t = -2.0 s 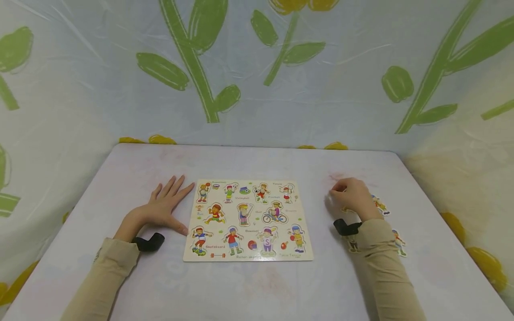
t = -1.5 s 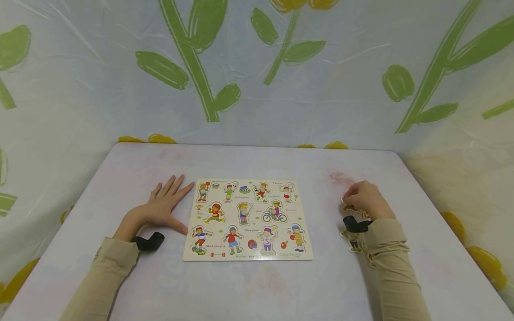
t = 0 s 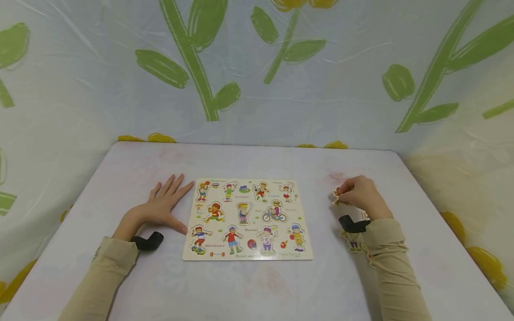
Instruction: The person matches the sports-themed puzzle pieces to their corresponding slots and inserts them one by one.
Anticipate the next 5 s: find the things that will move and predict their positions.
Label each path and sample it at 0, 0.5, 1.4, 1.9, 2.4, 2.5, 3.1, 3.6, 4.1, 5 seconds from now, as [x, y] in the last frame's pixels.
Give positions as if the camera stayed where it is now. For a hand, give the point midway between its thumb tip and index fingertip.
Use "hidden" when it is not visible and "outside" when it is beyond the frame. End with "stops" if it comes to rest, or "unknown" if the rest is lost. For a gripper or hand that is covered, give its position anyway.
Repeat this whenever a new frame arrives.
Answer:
running child puzzle piece: [340, 195] [331, 195] [316, 196] [311, 197] [306, 199] [305, 199] [297, 203] [287, 204] [272, 198] [236, 199]
right hand: [347, 197] [338, 197] [326, 196] [321, 198] [317, 199] [314, 200] [305, 203] [296, 204] [281, 199] [246, 198]

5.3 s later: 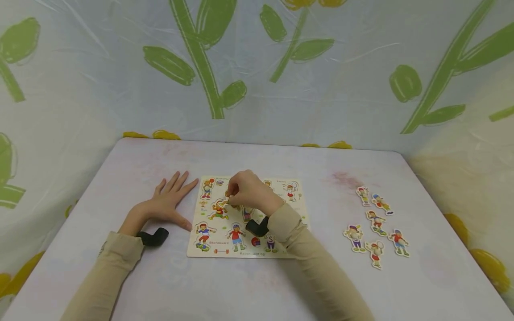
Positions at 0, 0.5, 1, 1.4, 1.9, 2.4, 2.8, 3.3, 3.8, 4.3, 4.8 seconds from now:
running child puzzle piece: [229, 199] [219, 207] stops
right hand: [238, 200] [227, 206] [225, 211] [226, 210] [225, 210] [241, 197] [269, 196] [304, 199] [331, 206] [353, 215] [357, 233]

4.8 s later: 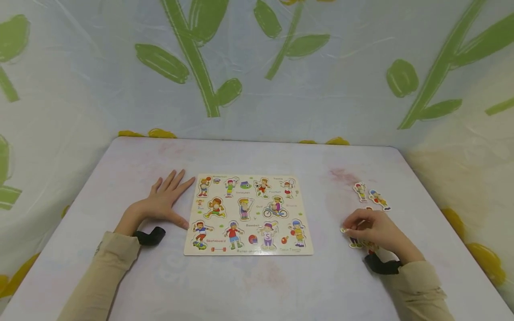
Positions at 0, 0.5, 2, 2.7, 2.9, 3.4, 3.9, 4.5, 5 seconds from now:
baseball player puzzle piece: [353, 235] [351, 233] [315, 227] [293, 227] [285, 225] [270, 232] [267, 236] stops
right hand: [354, 230] [358, 233] [324, 226] [298, 224] [290, 224] [278, 230] [274, 235] stops

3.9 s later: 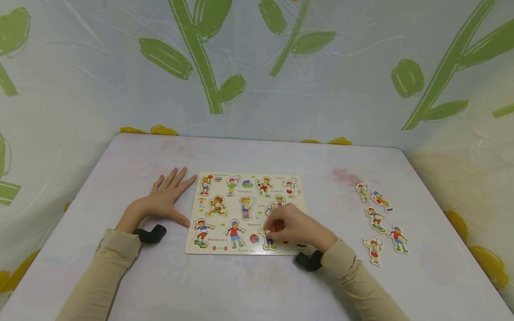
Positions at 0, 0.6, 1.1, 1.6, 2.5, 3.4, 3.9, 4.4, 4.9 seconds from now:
right hand: [276, 234] [275, 235] [276, 234] [276, 230] [324, 180] [371, 182] [370, 185] [366, 189] [368, 190]

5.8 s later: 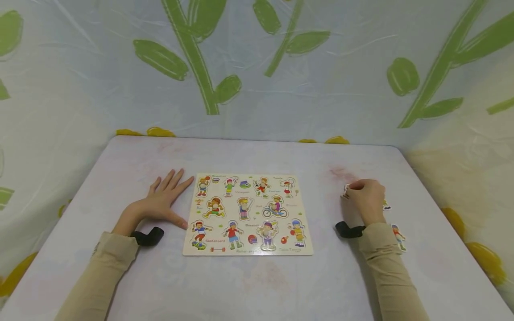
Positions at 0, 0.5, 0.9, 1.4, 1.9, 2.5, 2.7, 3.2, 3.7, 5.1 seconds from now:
green-shirted badminton player puzzle piece: [348, 191] [336, 188] [326, 187] [317, 186] [308, 186] [298, 187] [291, 185] [274, 184] [257, 182] [229, 186]
right hand: [358, 189] [347, 187] [337, 186] [326, 185] [319, 187] [308, 188] [302, 185] [281, 182] [263, 180] [235, 186]

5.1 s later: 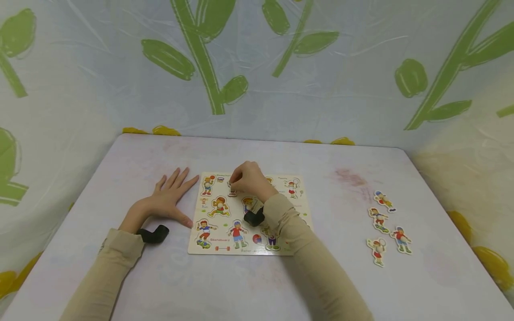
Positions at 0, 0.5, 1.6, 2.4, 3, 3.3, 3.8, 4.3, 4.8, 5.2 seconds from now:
blue-capped, yellow-shirted player puzzle piece: [385, 202] [385, 202] [385, 202] [385, 202] [385, 202] [385, 202] [385, 202] [386, 201] [382, 196] [374, 191]
right hand: [240, 186] [239, 187] [260, 179] [312, 172] [360, 175] [376, 181] [390, 199] [391, 200] [388, 195] [379, 189]

